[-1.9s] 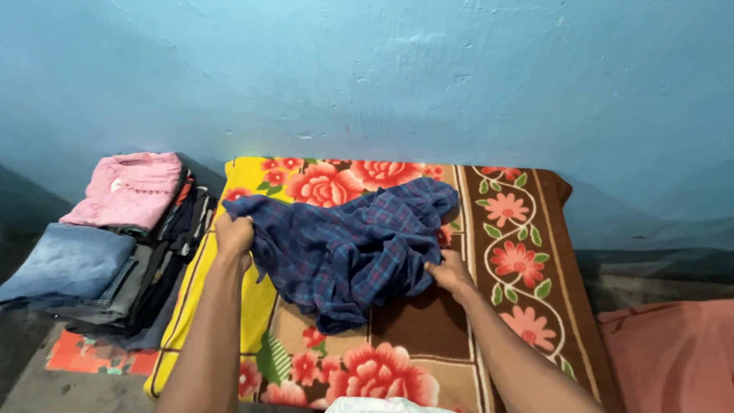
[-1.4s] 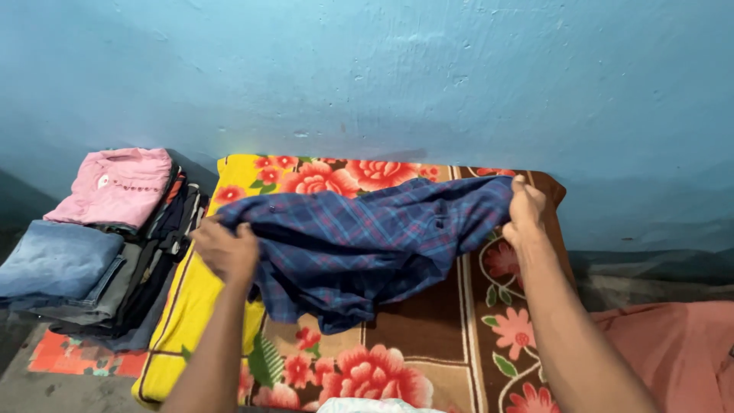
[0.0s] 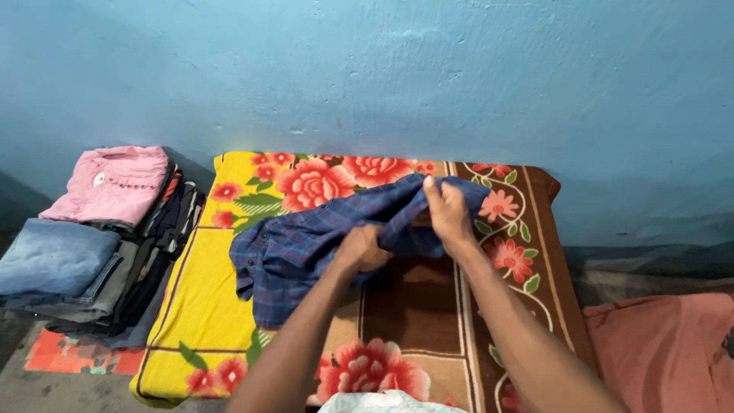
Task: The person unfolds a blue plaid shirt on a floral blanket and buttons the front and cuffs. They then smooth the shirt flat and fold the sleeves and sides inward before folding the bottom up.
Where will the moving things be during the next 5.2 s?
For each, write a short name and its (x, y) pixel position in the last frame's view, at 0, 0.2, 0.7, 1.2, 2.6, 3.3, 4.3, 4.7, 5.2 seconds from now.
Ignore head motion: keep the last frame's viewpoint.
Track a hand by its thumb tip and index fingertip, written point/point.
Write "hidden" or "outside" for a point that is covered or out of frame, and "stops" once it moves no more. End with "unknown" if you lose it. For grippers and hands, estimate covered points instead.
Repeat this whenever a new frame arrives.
blue plaid shirt: (333, 235) (349, 222) (340, 228) (339, 236) (353, 246) (296, 222) (469, 223) (344, 224) (331, 245)
left hand: (394, 254)/(389, 232) (351, 252)/(354, 238) (410, 252)/(391, 220) (389, 221)/(395, 220) (311, 249)/(300, 237) (309, 120)/(330, 125) (338, 200)/(340, 203) (229, 144)/(234, 143) (295, 276)/(287, 282)
right hand: (428, 179)/(422, 200) (466, 145)/(456, 171) (452, 147)/(439, 154) (430, 177)/(422, 175) (357, 229)/(370, 224) (302, 176)/(316, 130) (510, 161)/(495, 159) (459, 168)/(454, 170) (387, 179)/(394, 183)

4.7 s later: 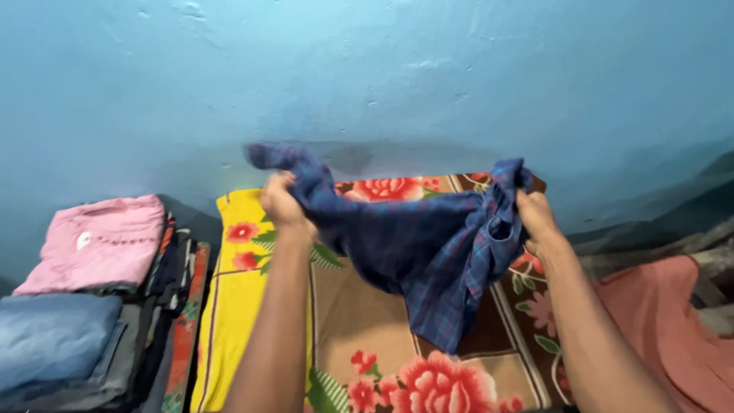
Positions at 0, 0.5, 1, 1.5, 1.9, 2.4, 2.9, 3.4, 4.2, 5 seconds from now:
blue plaid shirt: (413, 241) (392, 264) (386, 271) (392, 274) (401, 266) (408, 265) (413, 256) (410, 252) (412, 264) (409, 266)
left hand: (285, 178)/(290, 177) (353, 300)/(345, 308) (244, 271)/(234, 276) (315, 222)/(314, 237) (347, 213)/(344, 209) (353, 201)/(349, 196) (355, 183)/(370, 188) (369, 185)/(367, 173) (382, 208)/(379, 196) (379, 211)/(379, 200)
right hand: (514, 177)/(504, 180) (442, 195)/(444, 197) (392, 224)/(397, 234) (358, 242)/(358, 235) (384, 229)/(382, 227) (408, 215)/(404, 211) (417, 180)/(412, 185) (411, 191)/(416, 171) (400, 200)/(396, 196) (391, 212)/(388, 210)

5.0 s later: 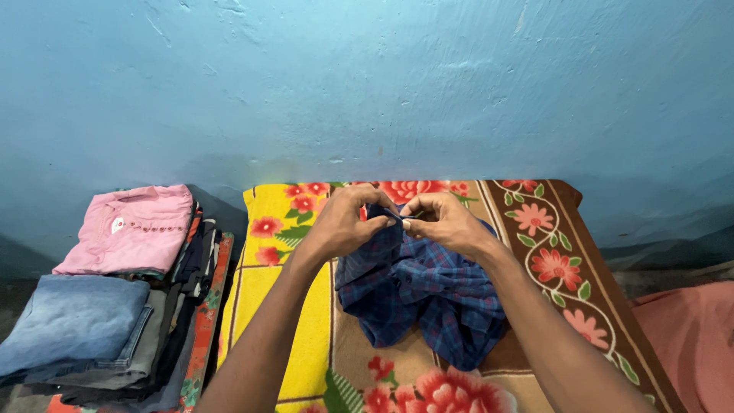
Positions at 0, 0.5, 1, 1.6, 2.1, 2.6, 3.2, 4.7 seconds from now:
blue plaid shirt: (419, 281) (420, 281) (420, 283) (421, 284) (420, 284) (421, 287) (416, 283) (398, 284)
left hand: (390, 223)/(391, 212) (391, 223)/(393, 214) (391, 217)/(385, 206) (388, 213)/(382, 206) (380, 215)/(383, 205) (381, 205)/(379, 199) (361, 276)/(350, 273) (340, 220)/(340, 212)
right hand: (403, 224)/(400, 222) (403, 224)/(401, 220) (400, 222)/(399, 218) (399, 213)/(394, 208) (392, 221)/(387, 206) (386, 206)/(389, 201) (445, 262)/(447, 246) (429, 276)/(430, 264)

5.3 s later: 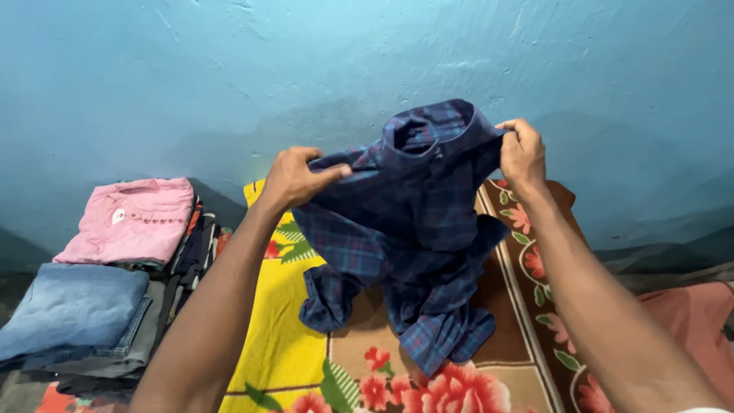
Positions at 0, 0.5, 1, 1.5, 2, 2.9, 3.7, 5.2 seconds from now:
blue plaid shirt: (407, 224) (368, 202) (455, 160) (469, 136) (429, 212) (651, 132) (402, 274) (421, 305)
left hand: (342, 172)/(320, 168) (306, 99)/(305, 93) (347, 87)/(345, 66) outside (323, 139)/(316, 130) outside/(473, 0) (276, 274)/(266, 286) (276, 332)/(259, 338)
right hand: (512, 132)/(499, 128) (470, 185)/(463, 176) (611, 82)/(612, 102) (679, 68)/(681, 51) (548, 205)/(547, 193) unknown

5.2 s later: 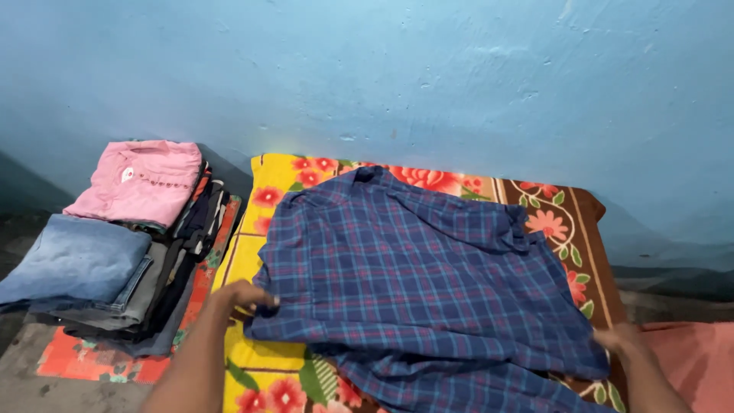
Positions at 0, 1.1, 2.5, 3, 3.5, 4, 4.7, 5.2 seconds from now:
blue plaid shirt: (419, 287) (402, 260) (414, 276) (429, 279) (437, 247) (422, 259) (427, 282) (418, 276)
left hand: (272, 295)/(256, 299) (302, 215)/(298, 211) (296, 210)/(283, 198) (323, 212)/(288, 243) (330, 191)/(333, 186) (300, 242)/(272, 245) (324, 232)/(308, 225) (352, 206)/(349, 215)
right hand: (589, 314)/(597, 321) (494, 221)/(496, 221) (476, 273)/(470, 271) (508, 240)/(517, 238) (525, 150)/(532, 133) (518, 250)/(542, 247) (531, 236)/(538, 239) (454, 232)/(452, 231)

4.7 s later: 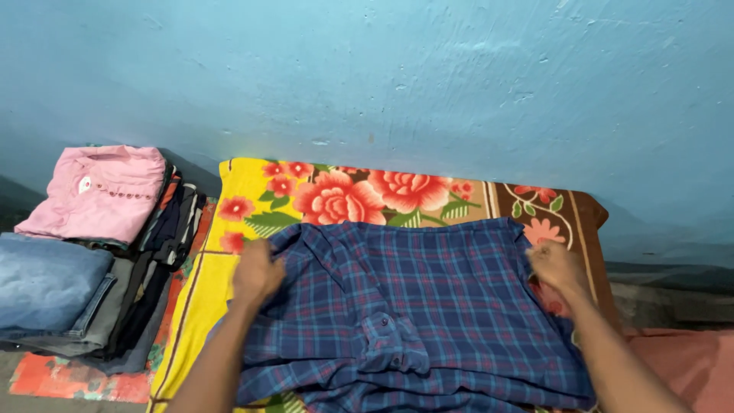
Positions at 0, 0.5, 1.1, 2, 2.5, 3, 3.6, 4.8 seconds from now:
blue plaid shirt: (401, 315) (393, 307) (396, 277) (394, 289) (394, 305) (395, 290) (404, 265) (397, 258)
left hand: (282, 262)/(265, 252) (319, 225)/(316, 234) (295, 210)/(295, 213) (257, 239)/(243, 238) (279, 259)/(276, 256) (260, 267)/(238, 264) (279, 220)/(269, 209) (310, 204)/(308, 201)
right hand: (523, 257)/(531, 260) (434, 256)/(433, 253) (499, 189)/(499, 199) (377, 260)/(387, 270) (414, 253)/(425, 245) (497, 257)/(500, 252) (503, 201)/(505, 189) (492, 208)/(498, 200)

